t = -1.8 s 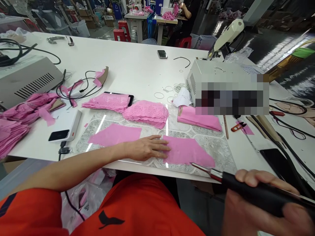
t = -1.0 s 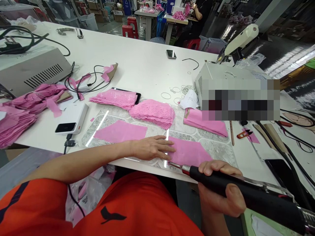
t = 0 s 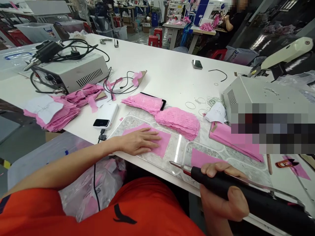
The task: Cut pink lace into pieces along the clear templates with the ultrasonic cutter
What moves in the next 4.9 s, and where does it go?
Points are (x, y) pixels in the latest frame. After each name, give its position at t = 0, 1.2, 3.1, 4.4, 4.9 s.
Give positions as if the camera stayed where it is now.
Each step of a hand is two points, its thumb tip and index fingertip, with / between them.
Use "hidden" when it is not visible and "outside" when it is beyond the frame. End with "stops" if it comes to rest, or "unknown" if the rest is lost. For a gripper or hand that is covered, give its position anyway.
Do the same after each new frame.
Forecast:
black handheld ultrasonic cutter: (239, 193) (214, 176) (176, 157) (144, 139) (168, 130)
left hand: (150, 151)/(160, 148) (147, 155)/(157, 148) (124, 137)/(136, 139) (118, 140)/(129, 142) (118, 142)/(128, 141)
right hand: (231, 187)/(225, 174) (209, 171)/(206, 159) (183, 154)/(181, 147) (133, 136)/(134, 132) (155, 125)/(157, 122)

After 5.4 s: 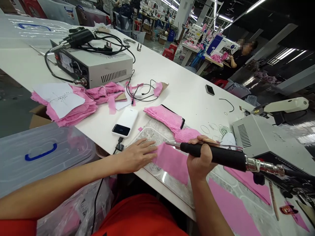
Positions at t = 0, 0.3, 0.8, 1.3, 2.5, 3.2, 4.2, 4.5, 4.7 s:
black handheld ultrasonic cutter: (218, 155) (215, 154) (216, 156) (213, 156) (206, 158) (193, 158) (233, 166) (230, 164) (229, 163)
left hand: (152, 161)/(157, 157) (147, 162)/(154, 158) (144, 164)/(151, 159) (140, 165)/(148, 159) (138, 168)/(145, 161) (137, 168)/(145, 162) (160, 155)/(165, 150) stops
right hand: (202, 144)/(203, 141) (201, 144)/(202, 140) (201, 145)/(202, 142) (197, 147)/(198, 143) (189, 148)/(190, 147) (177, 148)/(178, 147) (217, 152)/(219, 149) (215, 151)/(216, 148) (214, 150)/(215, 148)

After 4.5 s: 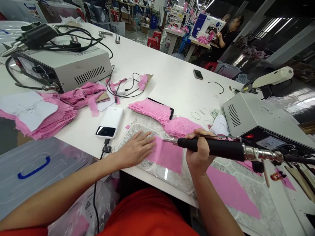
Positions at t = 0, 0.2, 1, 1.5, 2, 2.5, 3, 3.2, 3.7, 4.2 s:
black handheld ultrasonic cutter: (214, 147) (213, 147) (233, 154) (228, 152) (251, 160) (258, 164) (263, 174) (261, 173) (261, 173) (267, 183)
left hand: (151, 150)/(156, 145) (151, 150)/(156, 145) (151, 152)/(157, 147) (151, 152)/(158, 148) (150, 151)/(158, 147) (149, 151)/(159, 146) (176, 185)/(185, 175) (176, 184)/(184, 175) (176, 186)/(184, 177) (177, 188)/(184, 178)
right hand: (200, 137)/(200, 134) (199, 137)/(200, 134) (217, 142)/(218, 139) (214, 141)/(215, 140) (232, 147)/(232, 145) (236, 151)/(237, 149) (241, 161)/(239, 157) (239, 161)/(238, 158) (239, 161)/(239, 158) (243, 172)/(241, 166)

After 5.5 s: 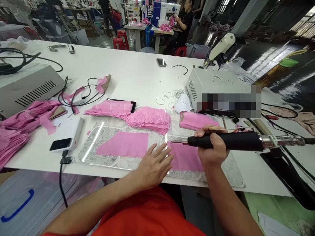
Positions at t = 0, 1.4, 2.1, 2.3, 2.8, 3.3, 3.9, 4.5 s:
black handheld ultrasonic cutter: (227, 141) (268, 152) (273, 155) (273, 155) (265, 153) (261, 152) (239, 147) (227, 148)
right hand: (211, 136)/(211, 131) (249, 143)/(248, 139) (254, 146)/(253, 143) (252, 147)/(251, 145) (245, 146)/(245, 142) (239, 145)/(241, 142) (220, 141)/(221, 138) (209, 144)/(209, 139)

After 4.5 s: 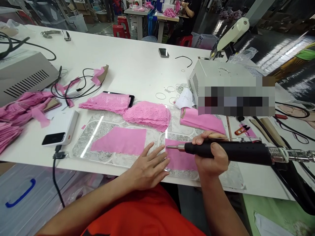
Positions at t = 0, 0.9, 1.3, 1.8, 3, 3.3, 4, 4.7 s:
black handheld ultrasonic cutter: (230, 151) (239, 162) (236, 162) outside outside outside (314, 190) (295, 175)
left hand: (167, 171)/(171, 162) (165, 174)/(171, 168) (165, 173)/(171, 168) (169, 162)/(175, 155) (171, 163)/(176, 154) (170, 163)/(175, 154) stops
right hand: (211, 145)/(210, 139) (219, 156)/(216, 149) (214, 155)/(213, 152) (308, 183)/(306, 178) (312, 192)/(309, 188) (310, 188)/(309, 183) (287, 173)/(285, 169) (270, 161)/(270, 157)

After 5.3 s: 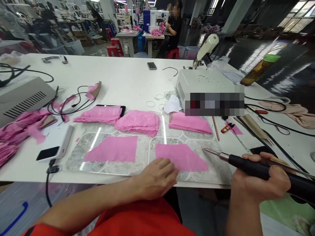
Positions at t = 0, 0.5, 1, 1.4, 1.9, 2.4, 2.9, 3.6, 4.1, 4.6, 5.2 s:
black handheld ultrasonic cutter: (268, 173) (249, 175) (229, 177) stops
pink lace piece: (180, 157) (177, 151) (146, 145) (127, 150) (119, 151) (117, 151) (115, 152) (111, 133) (98, 119) (93, 116) (93, 116)
left hand: (177, 180)/(177, 172) (212, 167)/(209, 173) (124, 134)/(127, 134) (100, 151)/(105, 146) (91, 159)/(96, 150) (91, 157)/(96, 149) (88, 161)/(93, 153) (82, 127)/(84, 131) (77, 122)/(81, 121) (123, 126)/(124, 129) (121, 122)/(123, 125)

